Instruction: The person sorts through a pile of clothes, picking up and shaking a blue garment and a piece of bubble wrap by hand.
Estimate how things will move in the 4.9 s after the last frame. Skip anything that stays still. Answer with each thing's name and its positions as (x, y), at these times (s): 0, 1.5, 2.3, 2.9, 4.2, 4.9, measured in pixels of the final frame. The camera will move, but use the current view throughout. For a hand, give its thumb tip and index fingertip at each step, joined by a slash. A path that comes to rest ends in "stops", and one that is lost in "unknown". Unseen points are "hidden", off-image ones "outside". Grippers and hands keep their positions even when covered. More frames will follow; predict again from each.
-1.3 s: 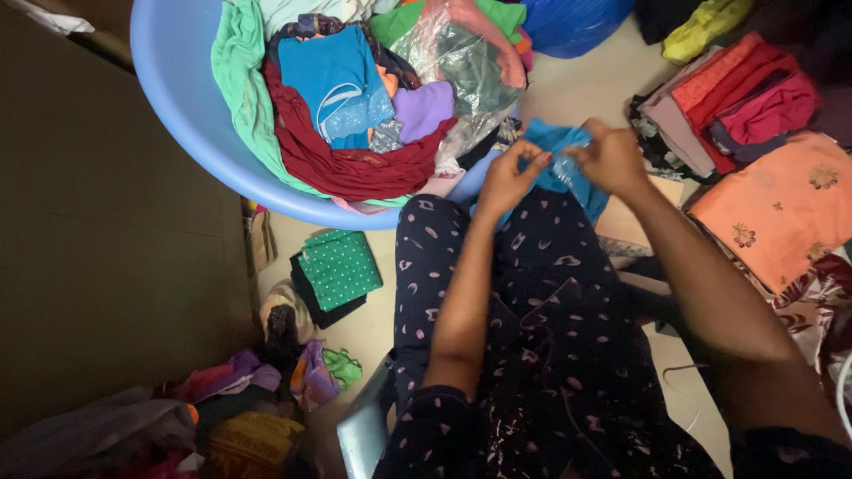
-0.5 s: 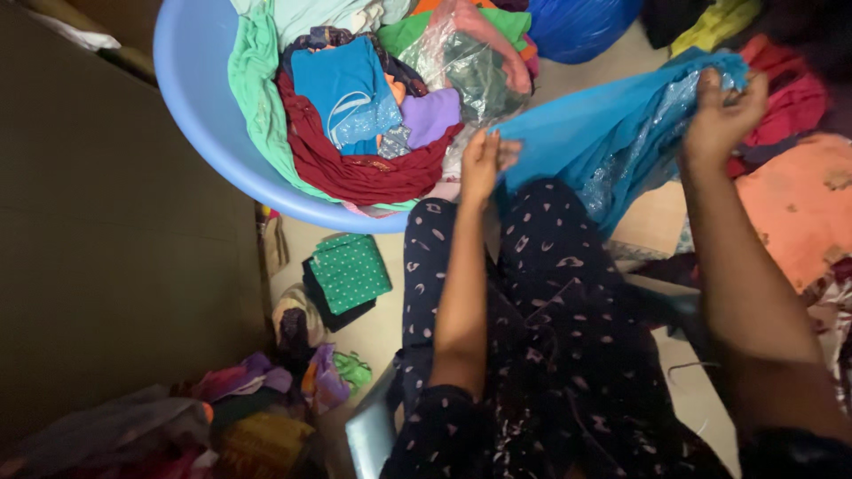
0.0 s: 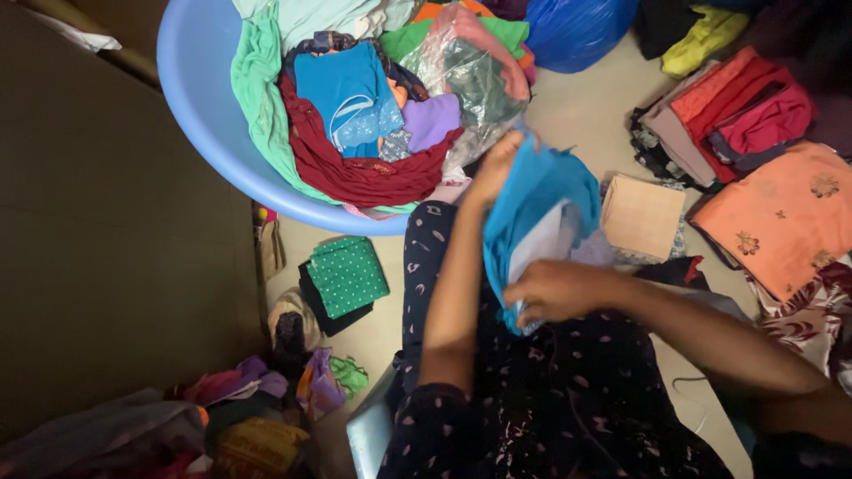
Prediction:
blue garment with sparkly lace border: (539, 220) (560, 247) (563, 245) (564, 242) (565, 243) (551, 206)
left hand: (524, 142)/(532, 148) (541, 194)/(553, 175) (558, 194)/(556, 178) (548, 184)/(534, 169) (569, 197)/(541, 158) (549, 249)/(496, 204)
right hand: (523, 327)/(519, 310) (577, 184)/(575, 178) (569, 181)/(573, 173) (569, 185)/(571, 178) (567, 191)/(566, 183) (593, 164)/(598, 162)

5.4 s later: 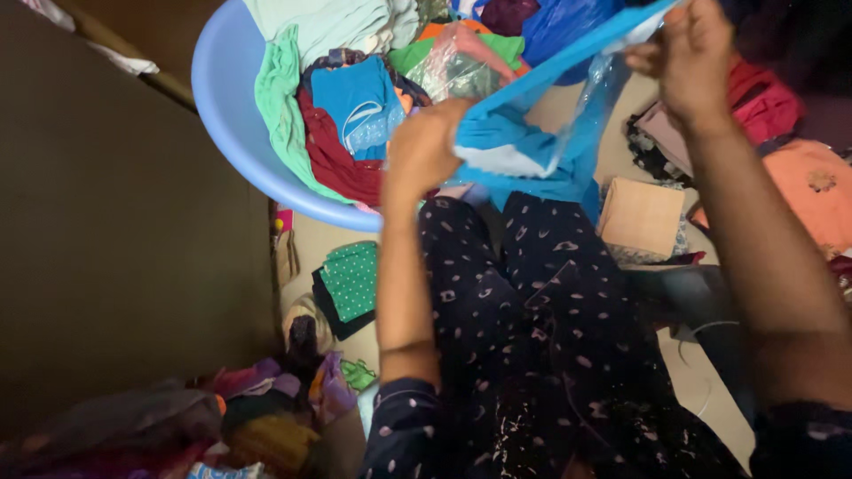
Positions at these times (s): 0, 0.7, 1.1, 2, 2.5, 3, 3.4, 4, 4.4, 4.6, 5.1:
blue garment with sparkly lace border: (539, 130) (497, 256) (499, 238) (510, 234) (483, 233) (492, 237) (487, 243) (459, 246) stops
left hand: (463, 146)/(475, 111) (521, 223)/(516, 170) (569, 183)/(569, 144) (601, 234)/(597, 230) (571, 194)/(566, 188) (478, 177)/(476, 175) (504, 189)/(493, 167) (548, 169)/(543, 165) (550, 175)/(551, 168) stops
right hand: (669, 11)/(659, 19) (633, 59)/(643, 62) (691, 66)/(695, 63) (705, 89)/(709, 88) (713, 87)/(716, 86) (650, 119)/(647, 115) (605, 141)/(603, 138) (575, 172)/(571, 151) (562, 178)/(558, 157) (560, 177)/(566, 162) (562, 173)/(561, 163)

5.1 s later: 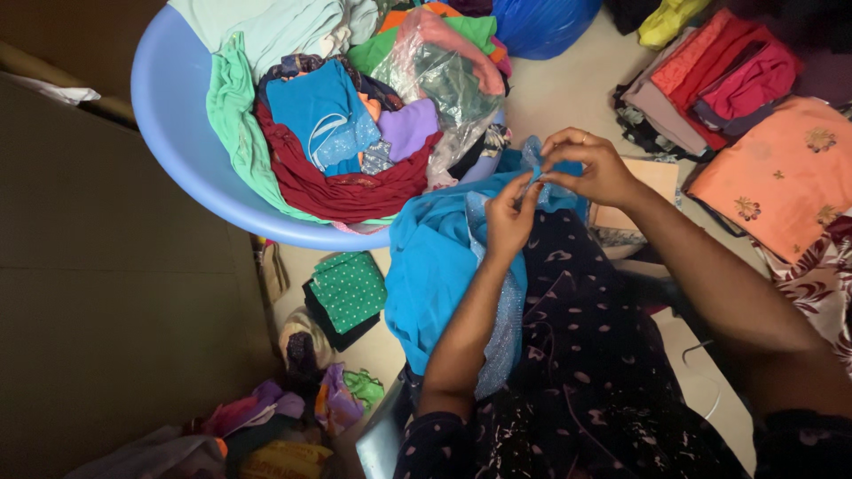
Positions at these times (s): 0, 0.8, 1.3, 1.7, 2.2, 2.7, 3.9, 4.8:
left hand: (538, 186)/(537, 172) (545, 191)/(543, 166) (535, 203)/(531, 195) (542, 211)/(540, 192) (553, 226)/(531, 205) (528, 201)/(517, 196) (504, 187)/(501, 187) (536, 203)/(531, 193)
right hand: (547, 179)/(545, 169) (556, 180)/(552, 170) (675, 70)/(683, 73) (691, 63)/(697, 72) (698, 61)/(706, 70) (694, 63)/(703, 76) (579, 206)/(570, 204) (555, 206)/(547, 203)

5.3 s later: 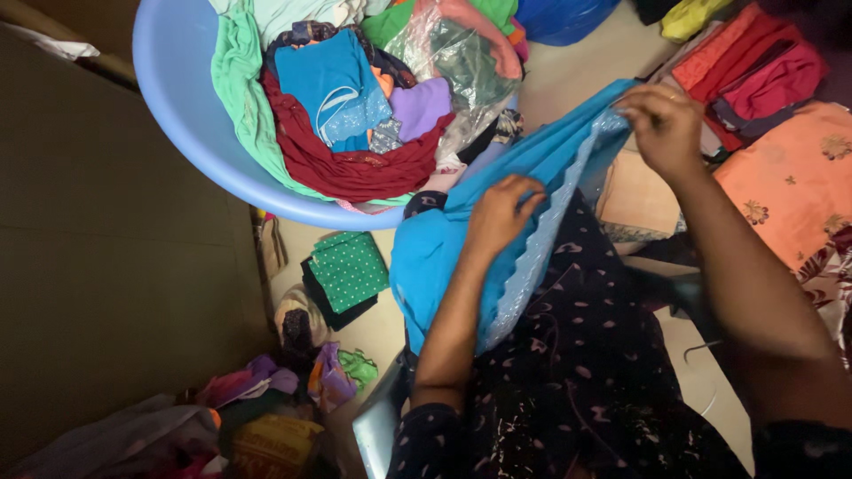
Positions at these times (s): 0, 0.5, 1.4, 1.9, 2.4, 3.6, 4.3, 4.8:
blue garment with sparkly lace border: (466, 239) (523, 244) (531, 213) (535, 175) (534, 172) (558, 193) (536, 178) (515, 195)
left hand: (542, 197)/(542, 190) (557, 215)/(563, 185) (617, 253)/(595, 241) (561, 199)/(555, 193) (556, 199)/(550, 192) (626, 280)/(621, 279) (531, 199)/(530, 196) (504, 149)/(507, 146)
right hand: (627, 107)/(622, 109) (667, 86)/(666, 81) (710, 73)/(714, 71) (730, 66)/(738, 59) (724, 68)/(731, 60) (733, 62)/(737, 55) (720, 67)/(725, 62) (615, 127)/(612, 123)

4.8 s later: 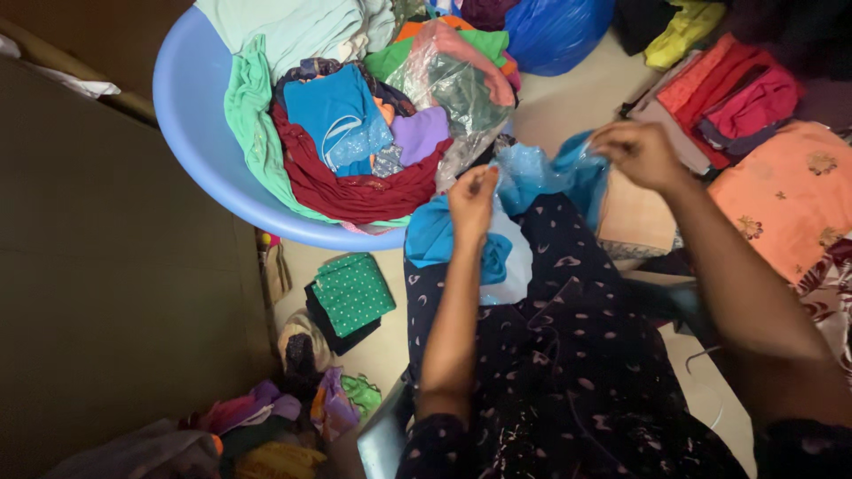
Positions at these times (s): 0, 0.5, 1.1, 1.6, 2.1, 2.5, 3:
blue garment with sparkly lace border: (506, 213) (481, 217) (538, 201) (582, 172) (590, 173) (607, 164) (604, 164)
left hand: (494, 170)/(497, 167) (541, 181)/(543, 176) (535, 189)/(531, 187) (546, 221)/(559, 209) (566, 226)/(550, 216) (533, 192)/(526, 197) (495, 186)/(495, 180)
right hand: (597, 148)/(594, 144) (556, 188)/(552, 183) (593, 143)/(590, 144) (693, 100)/(689, 95) (707, 98)/(705, 94) (703, 97)/(706, 91) (690, 105)/(677, 98)

